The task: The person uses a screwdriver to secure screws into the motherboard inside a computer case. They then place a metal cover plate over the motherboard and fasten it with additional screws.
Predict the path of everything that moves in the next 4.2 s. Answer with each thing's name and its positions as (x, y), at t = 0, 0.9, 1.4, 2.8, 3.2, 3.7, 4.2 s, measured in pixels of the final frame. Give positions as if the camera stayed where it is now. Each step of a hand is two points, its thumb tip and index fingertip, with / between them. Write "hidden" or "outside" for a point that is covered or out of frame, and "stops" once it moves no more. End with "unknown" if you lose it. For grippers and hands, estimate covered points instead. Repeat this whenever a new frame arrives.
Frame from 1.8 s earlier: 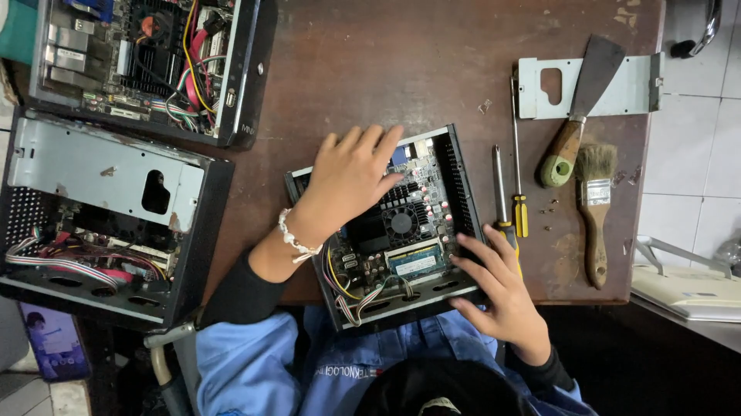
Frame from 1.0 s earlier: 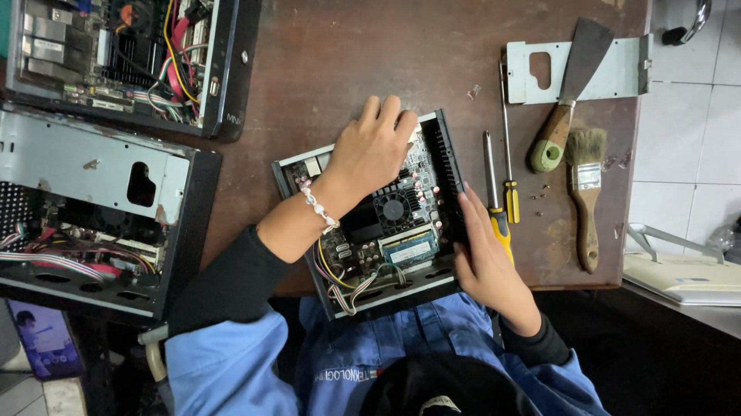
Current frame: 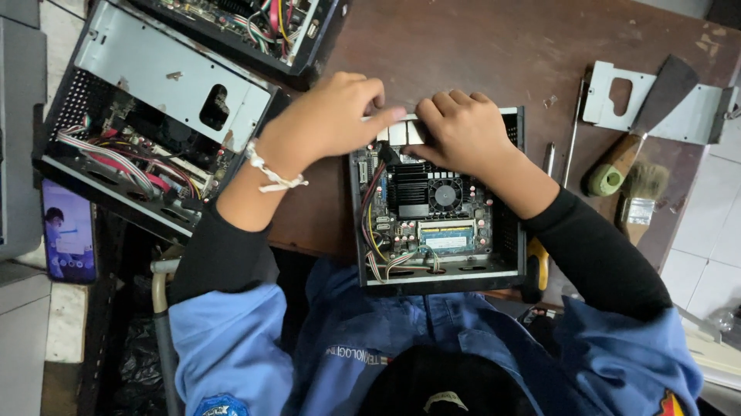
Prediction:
large screwdriver with yellow and black handle: (538, 246) (538, 246) (538, 246) (555, 249) (647, 323) (640, 321) (636, 325)
left hand: (400, 114)/(374, 113) (357, 113)/(366, 113) (358, 120)/(359, 99) (566, 255)/(575, 244) (567, 200)/(561, 200) (570, 202)/(571, 205) (557, 220)/(556, 223)
right hand: (409, 145)/(430, 117) (424, 148)/(429, 116) (425, 144)/(444, 67) (564, 300)/(568, 284) (640, 380)/(663, 380) (635, 380)/(659, 381) (631, 386)/(657, 386)

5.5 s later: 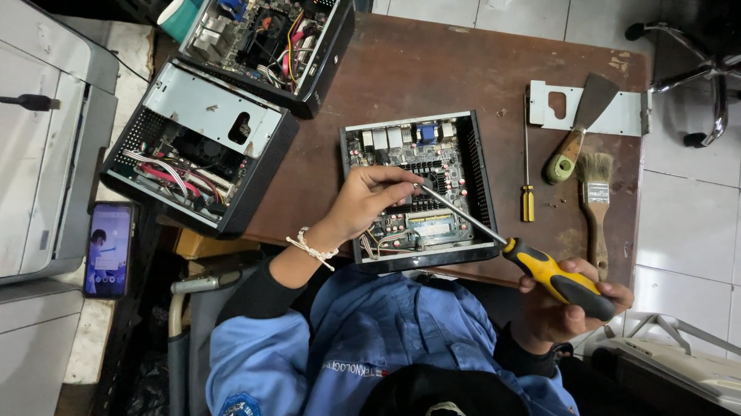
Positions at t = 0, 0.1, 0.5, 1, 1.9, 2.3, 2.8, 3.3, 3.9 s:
open black mini PC case with motherboard: (419, 191) (419, 191) (419, 191) (419, 191) (420, 191) (421, 192) (406, 177) (407, 169) (411, 171)
large screwdriver with yellow and black handle: (516, 250) (518, 250) (517, 251) (514, 249) (508, 175) (460, 138) (406, 102) (488, 108) (381, 108)
small metal screw: (418, 184) (420, 184) (419, 184) (415, 187) (403, 153) (374, 133) (336, 109) (383, 116) hidden
left hand: (413, 189)/(420, 181) (415, 190)/(423, 180) (412, 186)/(421, 179) (410, 189)/(419, 184) (352, 149)/(338, 111) (402, 281)/(403, 222) (379, 239)/(380, 206) (328, 113)/(332, 90) (334, 140)/(336, 124)
right hand: (570, 305)/(601, 290) (575, 311)/(608, 294) (573, 312)/(604, 297) (574, 310)/(611, 290) (599, 198)/(612, 177) (530, 147)/(561, 122) (463, 97)/(491, 70) (590, 103)/(563, 100) (402, 112)/(423, 78)

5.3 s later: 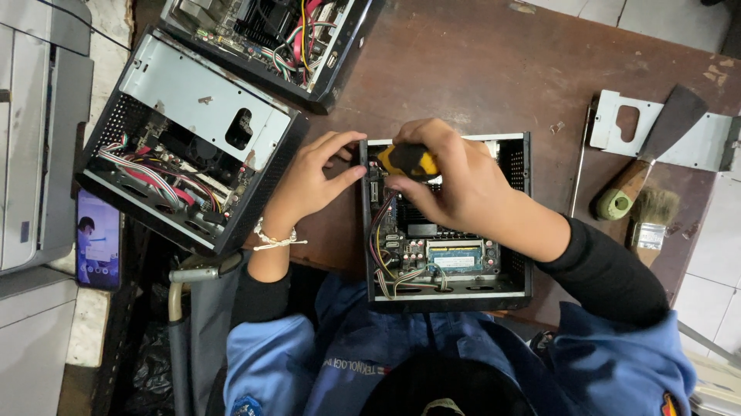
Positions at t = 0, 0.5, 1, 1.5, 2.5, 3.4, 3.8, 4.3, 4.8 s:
large screwdriver with yellow and black handle: (394, 158) (410, 155) (397, 155) (415, 149) (402, 147) (408, 149) (415, 149) (423, 143) (400, 162)
right hand: (385, 177)/(409, 138) (412, 173)/(442, 124) (395, 164)/(420, 124) (422, 162)/(452, 111) (401, 160)/(423, 113) (415, 153)/(442, 110) (428, 151)/(456, 111) (447, 129)/(482, 90) (397, 180)/(425, 139)

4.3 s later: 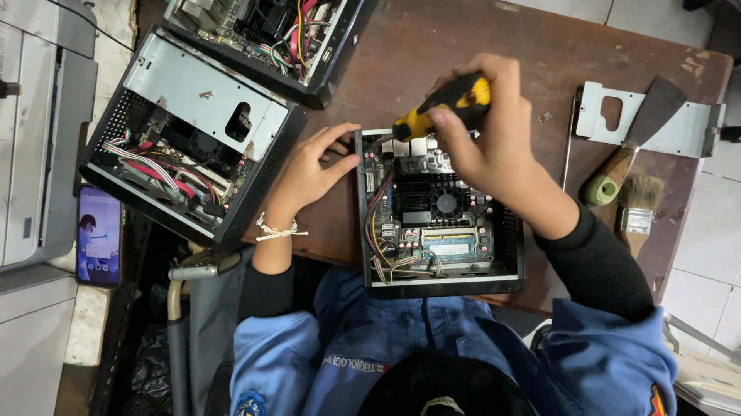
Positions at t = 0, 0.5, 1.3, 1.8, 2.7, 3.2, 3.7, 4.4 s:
large screwdriver with yellow and black handle: (413, 122) (392, 141) (403, 141) (407, 143) (395, 143) (398, 138) (398, 135) (394, 143)
right hand: (436, 108)/(466, 70) (390, 159)/(415, 119) (407, 148)/(434, 112) (407, 151)/(437, 114) (395, 152)/(419, 116) (404, 146)/(432, 106) (402, 142)/(427, 102) (391, 154)/(416, 116)

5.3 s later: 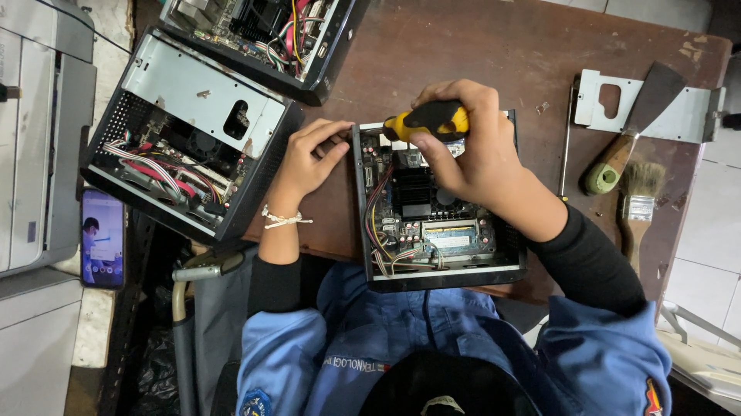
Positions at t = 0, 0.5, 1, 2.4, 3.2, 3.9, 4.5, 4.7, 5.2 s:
large screwdriver with yellow and black handle: (402, 126) (397, 127) (407, 128) (456, 247) stops
right hand: (413, 135)/(441, 96) (405, 133)/(430, 99) (419, 132)/(442, 98) (437, 142)/(457, 129) (373, 145)/(373, 144) (372, 151)/(363, 142) (367, 151)/(362, 140) (370, 154)/(365, 147) (370, 148)/(368, 142)

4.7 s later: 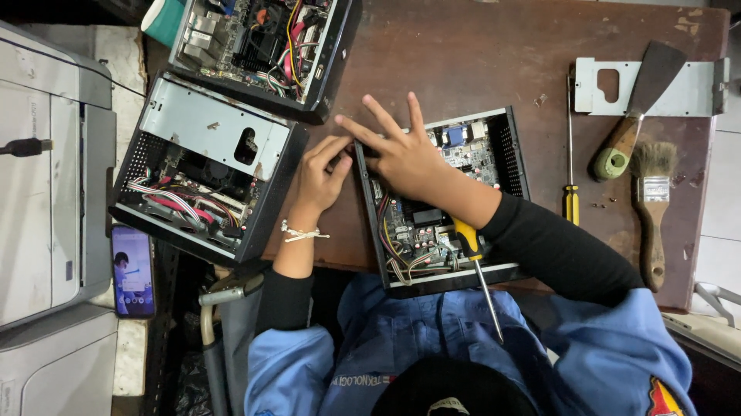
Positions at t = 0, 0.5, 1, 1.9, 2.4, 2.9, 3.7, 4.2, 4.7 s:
open black mini PC case with motherboard: (445, 202) (446, 202) (443, 204) (445, 201) (452, 200) (458, 179) stops
large screwdriver with yellow and black handle: (470, 247) (470, 247) (470, 247) (470, 247) (475, 247) (603, 206) (672, 137) (449, 76) (444, 80)
left hand: (349, 157)/(355, 137) (352, 158)/(357, 137) (351, 158)/(354, 137) (362, 156)/(359, 132) (374, 148)/(372, 119) (395, 107)/(398, 84) (399, 106)/(409, 97) (396, 96)/(405, 83) (394, 96)/(405, 85)
right hand: (374, 165)/(369, 159) (374, 159)/(371, 153) (374, 163)/(369, 162) (366, 160)/(371, 160) (440, 169)/(462, 157) (562, 212)/(638, 156) (709, 144)/outside (431, 91)/(460, 77) (434, 90)/(458, 77)

